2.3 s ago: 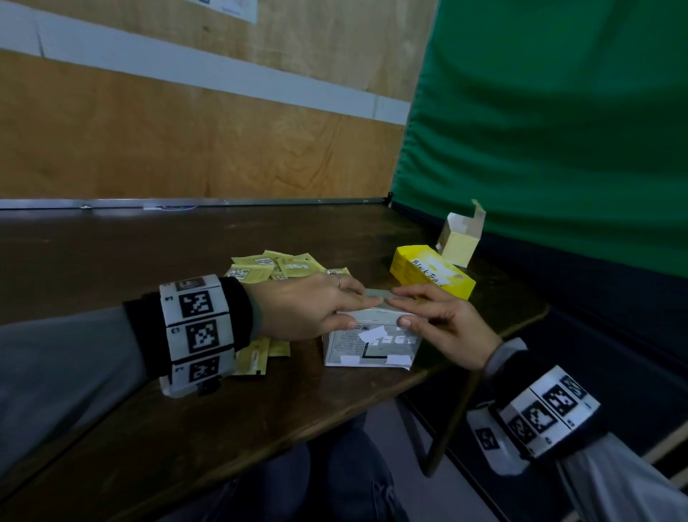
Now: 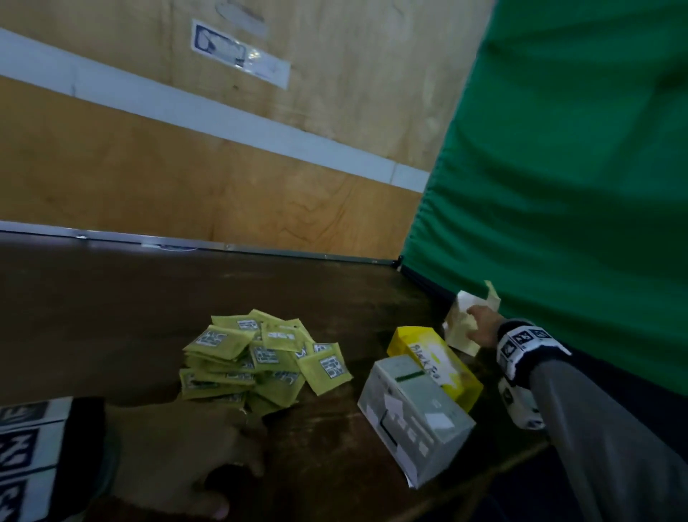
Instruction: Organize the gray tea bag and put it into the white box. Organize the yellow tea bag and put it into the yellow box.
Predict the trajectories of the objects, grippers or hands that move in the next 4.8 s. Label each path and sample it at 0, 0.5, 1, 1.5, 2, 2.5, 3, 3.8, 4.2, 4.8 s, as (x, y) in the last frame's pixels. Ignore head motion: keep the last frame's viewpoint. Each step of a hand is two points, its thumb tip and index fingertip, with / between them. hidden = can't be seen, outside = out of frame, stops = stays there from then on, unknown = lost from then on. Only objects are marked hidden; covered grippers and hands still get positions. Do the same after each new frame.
pale yellow box with flip lid: (468, 324) (466, 295) (323, 433) (277, 407) stops
bunch of yellow tea bags: (258, 357) (258, 357) (258, 357) (232, 325) (223, 260) (191, 236) (148, 215) (184, 275) (232, 263) (227, 279)
right hand: (468, 330)/(471, 313) (477, 310)/(478, 309) (369, 422)/(362, 403) (266, 381)/(277, 341) (245, 261)/(240, 280) (214, 254)/(192, 281) (188, 413)/(192, 332) (210, 286)/(222, 273) (244, 256)/(253, 250) (248, 270)/(248, 271)

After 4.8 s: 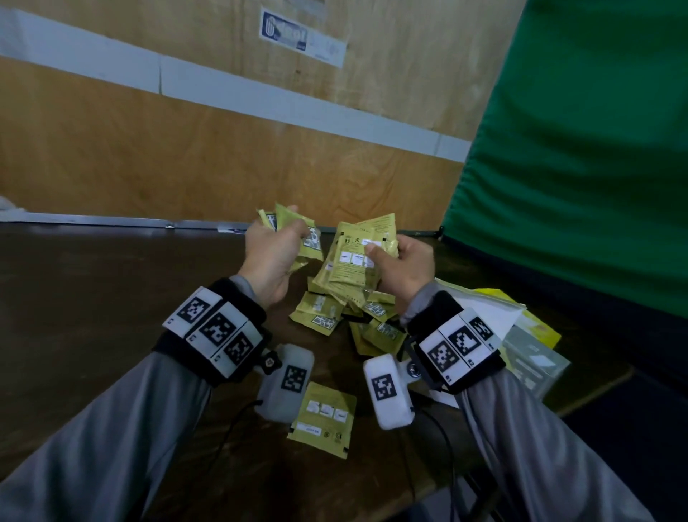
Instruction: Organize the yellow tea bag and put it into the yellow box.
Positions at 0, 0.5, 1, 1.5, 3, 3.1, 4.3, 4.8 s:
bunch of yellow tea bags: (339, 253) (326, 271) (327, 283) (321, 269) (305, 239) (289, 239) (265, 232) (271, 236)
left hand: (310, 231)/(302, 210) (288, 231)/(296, 208) (308, 247)/(294, 230) (344, 246)/(345, 251) (329, 214)/(338, 234) (304, 223)/(315, 232) (279, 219)/(280, 217) (292, 205)/(296, 219)
right hand: (361, 244)/(362, 245) (348, 264)/(348, 271) (351, 262)/(356, 266) (346, 247)/(327, 252) (286, 287)/(301, 204) (288, 285)/(303, 210) (321, 292)/(319, 292) (314, 261)/(312, 257)

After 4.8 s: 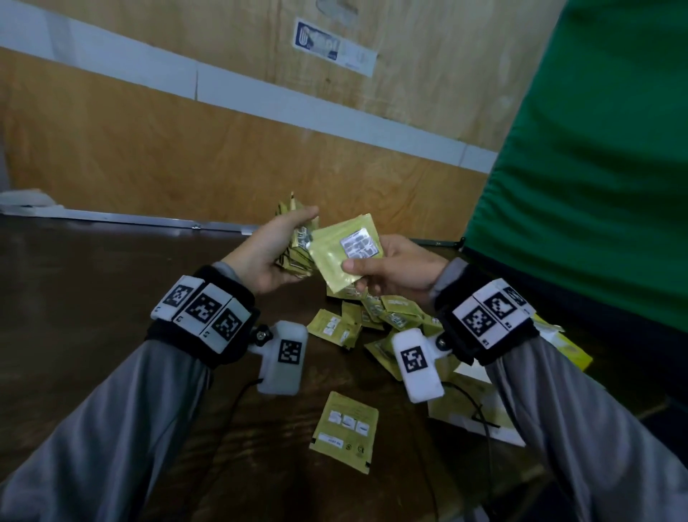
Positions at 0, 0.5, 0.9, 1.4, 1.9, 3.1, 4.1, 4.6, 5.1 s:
bunch of yellow tea bags: (298, 242) (325, 263) (310, 257) (288, 243) (289, 245) (276, 234) (313, 252) (334, 265) (362, 244)
single yellow tea bag: (345, 432) (345, 432) (345, 432) (342, 437) (336, 217) hidden hidden hidden hidden
left hand: (322, 213)/(324, 226) (336, 255)/(348, 265) (331, 240)/(336, 241) (297, 228)/(299, 223) (316, 210)/(314, 227) (288, 219)/(284, 215) (318, 222)/(330, 221) (344, 243)/(354, 245) (392, 231)/(396, 235)
right hand: (342, 270)/(340, 265) (324, 307)/(341, 222) (320, 301)/(336, 222) (345, 458)/(331, 418) (345, 218)/(350, 209) (330, 296)/(336, 295) (363, 229)/(358, 228) (354, 234)/(349, 240) (340, 284)/(356, 209)

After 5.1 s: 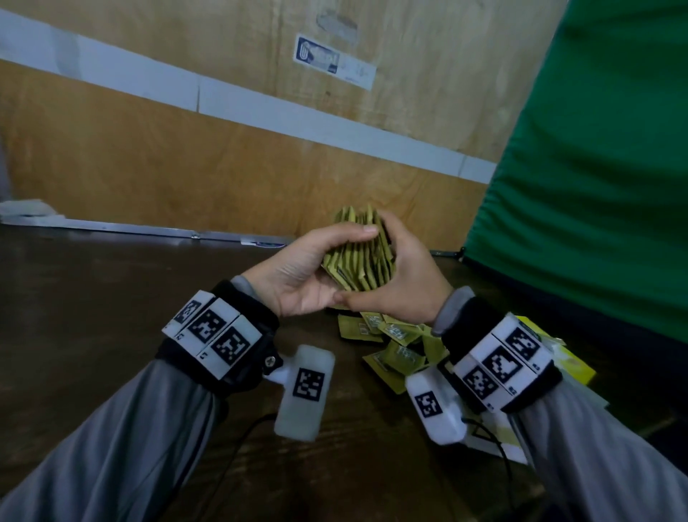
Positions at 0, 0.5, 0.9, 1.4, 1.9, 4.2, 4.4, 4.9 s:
pale yellow box with flip lid: (497, 430) (497, 430) (497, 430) (514, 417) (507, 430) (269, 292) stops
bunch of yellow tea bags: (359, 255) (391, 255) (465, 309) (589, 338) (514, 369) hidden hidden hidden
smaller bunch of yellow tea bags: (392, 340) (392, 340) (392, 340) (392, 340) (392, 340) (392, 340) (459, 277) (384, 254)
left hand: (389, 242)/(393, 246) (403, 298)/(386, 236) (451, 370)/(436, 209) (477, 414)/(466, 276) (491, 439)/(458, 304) (387, 330)/(393, 285) (414, 286)/(375, 279) (359, 255)/(354, 249)
right hand: (337, 295)/(354, 220) (401, 245)/(385, 244) (434, 310)/(442, 267) (529, 343)/(558, 287) (487, 389)/(492, 336) (449, 336)/(454, 341) (424, 277)/(428, 269) (370, 325)/(385, 301)

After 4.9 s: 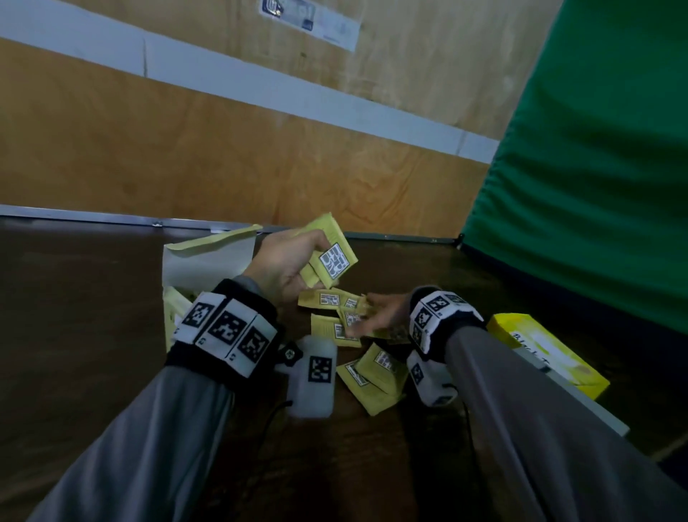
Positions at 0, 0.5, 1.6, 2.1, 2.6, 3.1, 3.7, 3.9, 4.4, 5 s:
smaller bunch of yellow tea bags: (328, 253) (323, 243) (366, 244) (380, 241) (387, 236) (390, 230) (395, 227) (399, 228) (405, 230) (405, 235)
left hand: (330, 247)/(325, 238) (328, 244)/(323, 239) (335, 249)/(336, 240) (350, 244)/(346, 232) (350, 246)/(350, 235) (349, 210)/(345, 229) (353, 215)/(342, 258) (345, 223)/(353, 248) (331, 195)/(333, 243) (365, 241)/(374, 237)
right hand: (346, 328)/(368, 297) (368, 293)/(369, 288) (356, 292)/(343, 257) (365, 259)/(382, 238) (381, 250)/(380, 247) (369, 257)/(373, 242) (375, 250)/(373, 239) (379, 248)/(380, 237) (382, 248)/(390, 233) (380, 246)/(371, 235)

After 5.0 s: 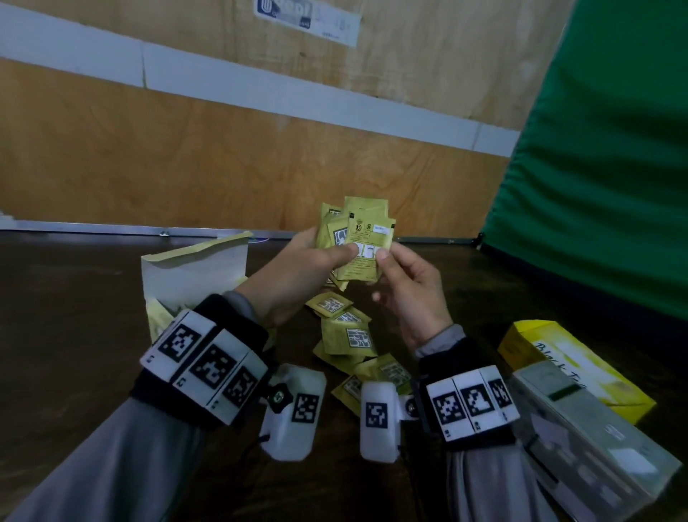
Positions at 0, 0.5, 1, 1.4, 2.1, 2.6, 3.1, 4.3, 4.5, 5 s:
smaller bunch of yellow tea bags: (355, 240) (346, 237) (359, 248) (356, 249) (346, 272) (328, 272) (344, 273) (323, 236) (305, 231) (277, 227)
left hand: (359, 245)/(369, 240) (359, 221)/(357, 205) (358, 240)/(370, 248) (350, 222)/(361, 224) (369, 242)/(379, 282) (353, 201)/(344, 248) (361, 241)/(377, 260) (343, 199)/(342, 218) (315, 188)/(308, 190) (276, 213)/(264, 194)
right hand: (377, 250)/(367, 238) (359, 260)/(364, 243) (373, 254)/(379, 236) (367, 262)/(375, 243) (363, 259)/(359, 246) (340, 265)/(337, 264) (324, 316)/(343, 229) (343, 235)/(348, 239) (367, 224)/(370, 229) (324, 357)/(332, 294)

